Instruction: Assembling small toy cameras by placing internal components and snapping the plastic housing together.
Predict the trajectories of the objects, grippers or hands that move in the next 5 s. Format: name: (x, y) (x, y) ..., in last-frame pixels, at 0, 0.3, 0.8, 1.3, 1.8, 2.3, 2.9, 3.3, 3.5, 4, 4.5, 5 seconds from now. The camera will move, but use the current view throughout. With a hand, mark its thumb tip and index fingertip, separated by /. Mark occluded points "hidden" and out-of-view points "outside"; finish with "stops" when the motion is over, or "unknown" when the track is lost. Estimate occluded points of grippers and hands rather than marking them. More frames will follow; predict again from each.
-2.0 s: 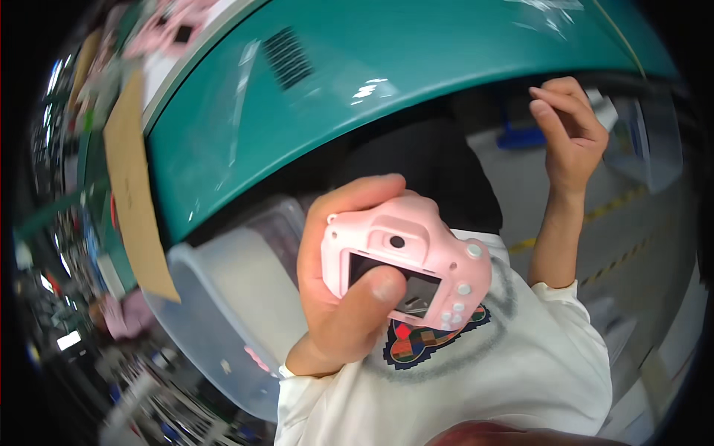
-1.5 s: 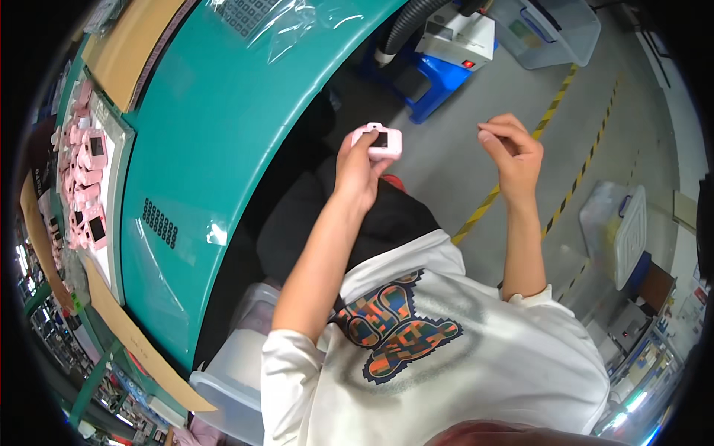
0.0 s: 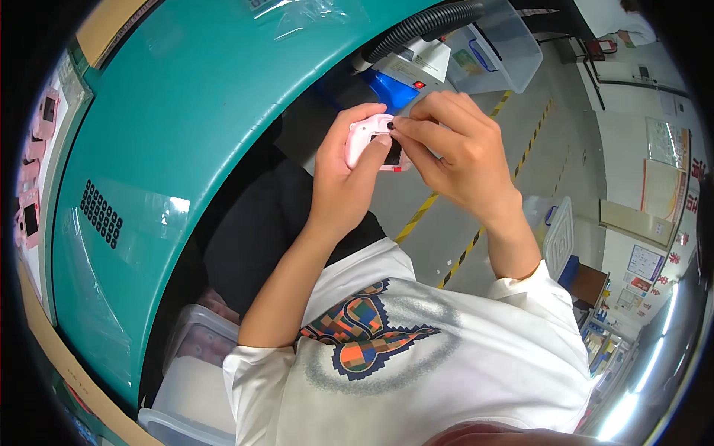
pink toy camera: (376, 143) (374, 154) (379, 175) (342, 196) (33, 270) hidden hidden hidden hidden hidden hidden hidden
clear sheet of black lens stickers: (102, 213) (102, 213) (102, 213) (102, 213) (102, 213) (102, 213) (151, 258) (158, 273) (149, 274) (152, 273) (97, 206) (82, 221)
small black lens sticker: (390, 125) (391, 139) (389, 154) hidden hidden hidden hidden hidden hidden hidden hidden hidden
small black lens sticker: hidden hidden hidden hidden hidden hidden hidden hidden hidden (167, 302) (158, 201) (173, 103)
left hand: (384, 147)/(385, 113) (385, 154)/(387, 124) (378, 161)/(384, 129) (349, 195)/(339, 161) unknown
right hand: (407, 133)/(404, 127) (412, 148)/(409, 145) (407, 172)/(405, 164) (364, 189)/(351, 178) (180, 213)/(161, 196) (153, 234)/(136, 221) (186, 265)/(175, 266) (186, 283)/(175, 286) (178, 293)/(166, 294) (178, 293)/(169, 302) (159, 196)/(146, 197) (185, 106)/(174, 101)

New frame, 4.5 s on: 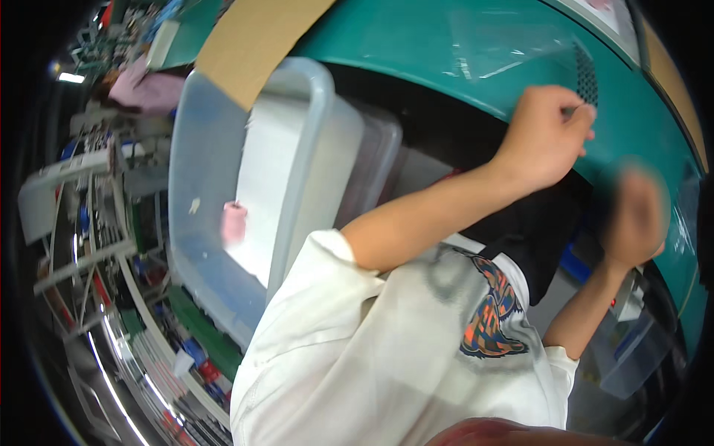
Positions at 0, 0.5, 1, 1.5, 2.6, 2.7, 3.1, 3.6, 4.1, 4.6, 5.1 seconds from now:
pink toy camera: hidden hidden (228, 216) (244, 197) (595, 242) (599, 238) (609, 249) (585, 294) (594, 316) (599, 316) (592, 306)
clear sheet of black lens stickers: (586, 80) (565, 52) stops
small black lens sticker: (609, 159) (640, 157) (645, 152) hidden (604, 363) (602, 360) (605, 344) (611, 303) (612, 317) (609, 319) (595, 305)
left hand: (593, 119)/(589, 129) (234, 134)/(244, 131) (226, 189)/(233, 190) (233, 202)/(241, 203) (604, 229)/(602, 233) (610, 227)/(607, 232) (618, 231)/(616, 240) (600, 264)/(602, 287) (599, 300)/(610, 308) (593, 311)/(609, 306) (592, 302)/(613, 297)
right hand: (621, 171)/(625, 163) (640, 167)/(640, 157) (648, 165)/(649, 156) (646, 161)/(648, 152) (599, 362)/(605, 361) (598, 362)/(604, 361) (601, 346)/(606, 344) (609, 311)/(614, 310) (612, 325)/(612, 328) (609, 332)/(610, 331) (607, 325)/(616, 318)

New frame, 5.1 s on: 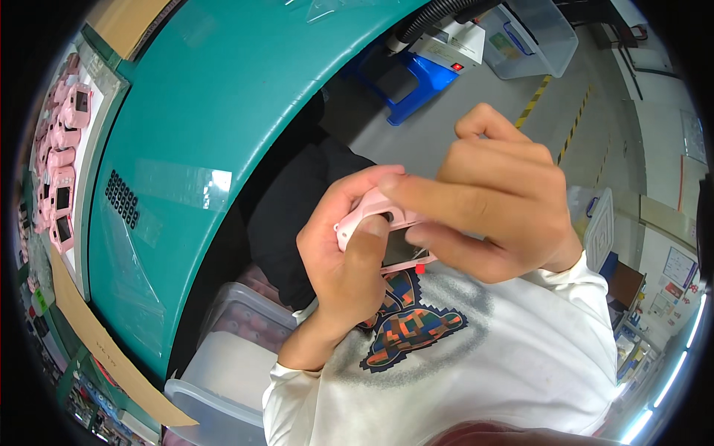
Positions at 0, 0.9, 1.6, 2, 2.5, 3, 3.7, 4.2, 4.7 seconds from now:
pink toy camera: (385, 226) (61, 210) (69, 181) (63, 154) hidden hidden hidden hidden hidden
clear sheet of black lens stickers: (122, 200) (122, 200) (122, 200) (122, 200) (122, 200) (128, 200) (185, 243) stops
empty clear backing strip: (178, 185) (178, 185) (178, 185) (178, 185) (178, 185) (152, 118) (167, 122) stops
left hand: (378, 225)/(389, 167) (61, 220)/(51, 217) (73, 179)/(53, 154) (68, 157)/(54, 136) unknown
right hand: (419, 211)/(405, 204) (211, 188)/(189, 176) (218, 182)/(203, 178) (220, 180)/(205, 176) (217, 196)/(193, 176) (186, 132)/(165, 115) (231, 254)/(199, 256) (231, 249)/(221, 251) (222, 256)/(214, 260)

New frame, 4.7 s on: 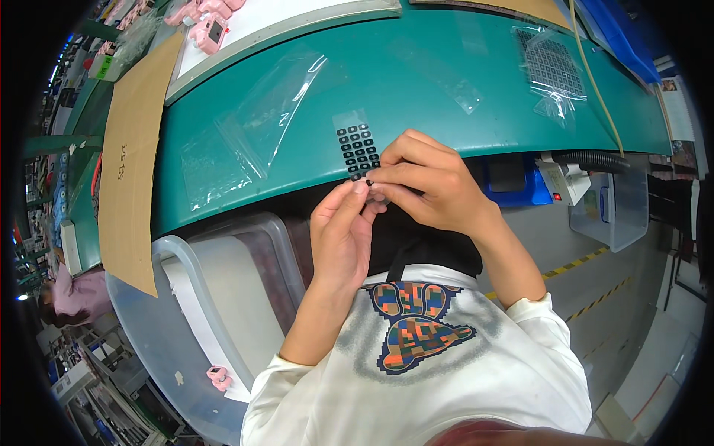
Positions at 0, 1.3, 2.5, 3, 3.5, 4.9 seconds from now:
pink toy camera: hidden hidden (184, 369) (331, 306) (502, 200) (532, 207)
clear sheet of black lens stickers: (358, 151) (353, 79) stops
small black lens sticker: (369, 182) (445, 118) (445, 112) (514, 190) (548, 243) (545, 201)
left hand: (359, 187)/(374, 179) (176, 351)/(180, 352) (186, 384)/(183, 374) (286, 313)/(307, 295) (495, 184)/(497, 185) (532, 194)/(544, 196)
right hand: (384, 186)/(379, 182) (446, 130)/(440, 120) (446, 123)/(442, 115) (484, 204)/(488, 194) (543, 249)/(549, 241) (547, 208)/(549, 203)

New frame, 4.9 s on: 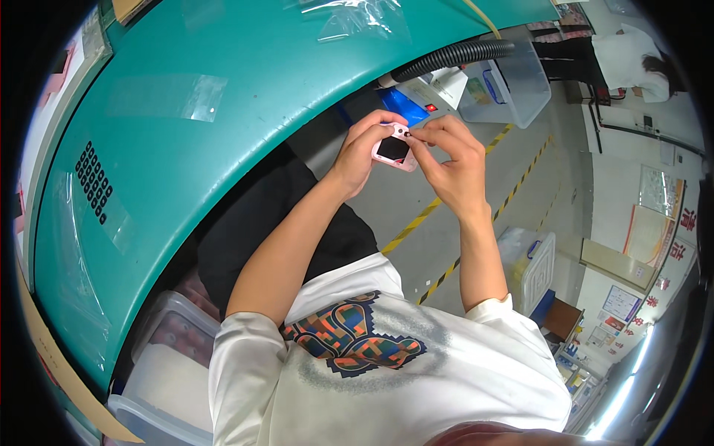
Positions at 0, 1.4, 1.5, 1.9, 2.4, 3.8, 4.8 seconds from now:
pink toy camera: (394, 148) (386, 141) (382, 141) (325, 255) hidden hidden hidden
clear sheet of black lens stickers: (94, 181) (94, 181) (94, 181) (94, 181) (94, 181) (157, 235) (92, 212)
left hand: (388, 131)/(407, 124) (393, 136)/(404, 119) (392, 137)/(403, 119) (320, 248)/(329, 218) unknown
right hand: (414, 143)/(414, 136) (407, 144)/(403, 131) (405, 144)/(401, 131) (368, 148)/(357, 131) (138, 223)/(122, 206) (185, 284)/(171, 288) (183, 237)/(174, 244)

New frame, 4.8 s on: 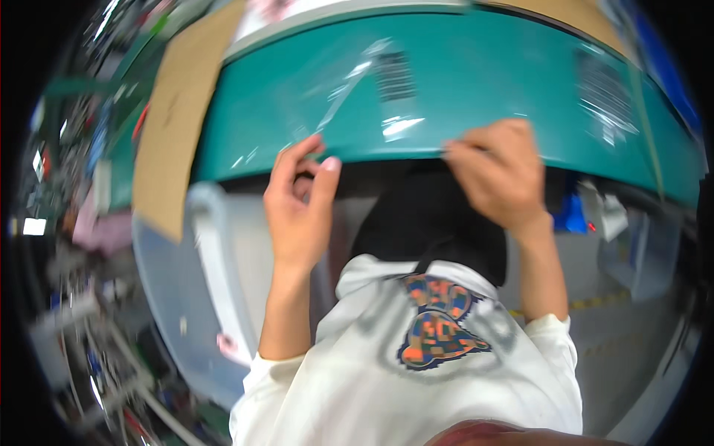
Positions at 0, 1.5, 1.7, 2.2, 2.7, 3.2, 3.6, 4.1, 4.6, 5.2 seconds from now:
pink toy camera: (226, 345) (217, 328) (181, 335) (462, 280) (528, 226) (554, 186) (561, 187) (559, 231) (567, 258) (565, 270)
small black lens sticker: hidden hidden hidden (544, 249) (570, 262) (580, 269) (575, 260) (585, 246) (589, 253) (590, 267)
left hand: (326, 160)/(328, 145) (212, 331)/(214, 328) (175, 339)/(179, 329) (483, 281)/(497, 214) (532, 215)/(538, 211) (561, 182)/(564, 187) (562, 172)/(566, 181) (567, 204)/(571, 220) (580, 256)/(594, 254) (578, 270)/(599, 263)
right hand: (459, 153)/(458, 149) (347, 229)/(333, 225) (371, 232)/(358, 231) (535, 254)/(544, 246) (564, 266)/(570, 260) (577, 277)/(580, 271) (572, 269)/(576, 263) (583, 254)/(587, 247) (593, 270)/(595, 263) (593, 282)/(598, 273)

